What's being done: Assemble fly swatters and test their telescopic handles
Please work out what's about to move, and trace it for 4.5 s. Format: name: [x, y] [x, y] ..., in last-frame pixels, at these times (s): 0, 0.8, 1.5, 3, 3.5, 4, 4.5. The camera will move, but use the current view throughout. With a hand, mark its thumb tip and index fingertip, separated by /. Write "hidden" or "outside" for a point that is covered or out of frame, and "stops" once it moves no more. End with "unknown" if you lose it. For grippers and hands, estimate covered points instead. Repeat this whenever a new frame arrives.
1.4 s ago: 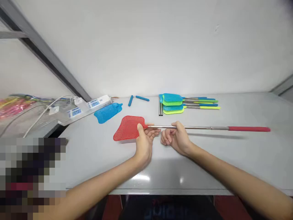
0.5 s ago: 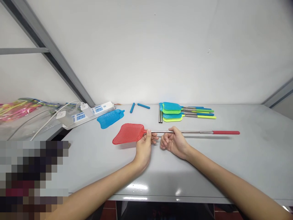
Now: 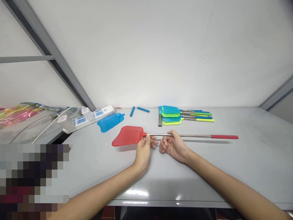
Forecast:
red fly swatter with telescopic handle: [173, 135] [171, 135] [164, 138] [164, 138] [165, 137] [164, 137] [169, 144]
left hand: [150, 134]/[154, 138] [152, 135]/[154, 138] [149, 132]/[158, 139] [156, 135]/[160, 141] [159, 137]/[162, 143] [161, 141]/[164, 155] [164, 154]/[167, 152]
right hand: [168, 133]/[168, 144] [167, 132]/[168, 142] [162, 135]/[166, 147] [163, 132]/[162, 141] [167, 128]/[165, 134] [183, 119]/[181, 121] [187, 123]/[191, 121]

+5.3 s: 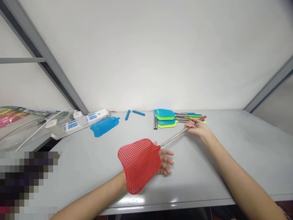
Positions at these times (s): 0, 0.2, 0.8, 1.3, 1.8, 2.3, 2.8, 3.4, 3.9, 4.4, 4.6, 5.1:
red fly swatter with telescopic handle: [168, 141] [175, 140] [179, 135] [176, 137] [173, 136] [173, 138] [172, 139] [171, 138] [170, 141] stops
left hand: [160, 145]/[173, 154] [151, 138]/[169, 145] [157, 145]/[161, 142] [154, 145]/[156, 142] [154, 145]/[154, 144] stops
right hand: [190, 121]/[194, 120] [197, 117]/[202, 118] [203, 116]/[209, 119] [202, 113]/[207, 120] [202, 115]/[204, 123] [200, 116]/[202, 125] [196, 118]/[198, 127] [194, 120]/[196, 128] [191, 121]/[193, 130] [192, 121]/[194, 130] [191, 120]/[193, 130] [189, 124]/[191, 132]

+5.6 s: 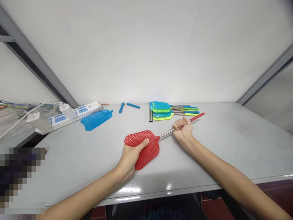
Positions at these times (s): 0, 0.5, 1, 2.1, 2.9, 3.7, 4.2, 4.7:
left hand: [148, 139]/[147, 137] [148, 136]/[149, 132] [148, 134]/[150, 130] [147, 135]/[149, 131] [145, 136]/[145, 133] [145, 135]/[146, 133] [146, 134]/[148, 131] [147, 135]/[148, 131]
right hand: [183, 117]/[185, 125] [183, 115]/[185, 122] [184, 113]/[188, 114] [201, 110]/[205, 114] [200, 111]/[202, 116] [198, 112]/[199, 118] [202, 108]/[202, 113] [202, 112]/[204, 112]

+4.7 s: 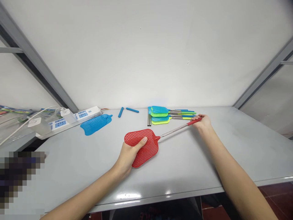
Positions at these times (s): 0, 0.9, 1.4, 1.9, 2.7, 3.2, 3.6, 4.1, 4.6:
red fly swatter with telescopic handle: [165, 134] [164, 134] [163, 133] [161, 135] [160, 136] [161, 134] [162, 135] [165, 137] [161, 140]
left hand: [146, 139]/[147, 135] [144, 139]/[144, 137] [143, 138]/[143, 136] [143, 139]/[143, 136] [143, 139]/[143, 137] [144, 137]/[145, 135] [146, 137]/[147, 134] [151, 143]/[151, 141] [145, 145]/[145, 141]
right hand: [199, 116]/[202, 116] [202, 114]/[205, 118] [201, 114]/[203, 119] [197, 115]/[200, 121] [193, 117]/[196, 123] [190, 118]/[194, 122] [188, 118]/[192, 119] [188, 121]/[193, 121] [190, 120]/[193, 123]

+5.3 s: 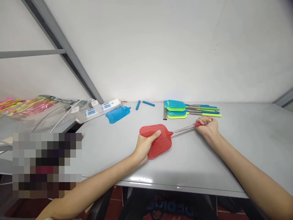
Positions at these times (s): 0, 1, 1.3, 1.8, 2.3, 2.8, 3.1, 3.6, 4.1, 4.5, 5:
red fly swatter with telescopic handle: [174, 132] [174, 131] [174, 132] [173, 132] [173, 131] [173, 128] [173, 130] [170, 123] [175, 119] [187, 112] [189, 106]
left hand: [160, 132]/[161, 129] [160, 131]/[161, 128] [160, 131]/[161, 129] [161, 131]/[161, 129] [161, 130]/[161, 128] [161, 129]/[161, 126] [162, 129]/[161, 126] [155, 122]/[158, 120] [159, 125]/[164, 124] [158, 126]/[163, 130] [173, 147]/[176, 151]
right hand: [207, 118]/[210, 122] [205, 118]/[207, 124] [204, 119]/[205, 124] [202, 119]/[204, 125] [202, 118]/[204, 124] [199, 118]/[203, 120] [197, 117]/[202, 120] [176, 120]/[175, 123] [177, 117]/[172, 119] [188, 111]/[188, 113] [187, 105]/[188, 108]

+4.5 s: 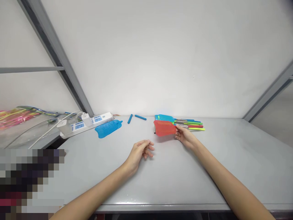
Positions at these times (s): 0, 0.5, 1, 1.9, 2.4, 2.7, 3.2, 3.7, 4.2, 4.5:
red fly swatter with telescopic handle: [176, 126] [177, 121] [176, 120] stops
blue mesh swatter head: [108, 128] [108, 128] [108, 128] [108, 128] [110, 129] [114, 135] [130, 146] [130, 147] [134, 146] [137, 146]
silver telescopic metal rod: [157, 126] [157, 126] [157, 126] [157, 126] [157, 127] [157, 133] [168, 145] [172, 143] [165, 143] [166, 143]
left hand: [149, 141]/[154, 145] [164, 162]/[166, 166] [164, 164]/[167, 166] [131, 133]/[129, 128] [125, 132]/[120, 128] [129, 133]/[124, 133] [143, 138]/[143, 138] [142, 142]/[141, 136] [145, 143]/[147, 137] [148, 147]/[151, 140]
right hand: [177, 125]/[177, 128] [176, 120]/[177, 123] [174, 120]/[175, 121] [157, 129]/[154, 130] [159, 132]/[155, 132] [163, 139]/[157, 141] [171, 140]/[169, 151] [172, 137]/[171, 141] [171, 146]/[165, 143] [172, 146]/[166, 144]

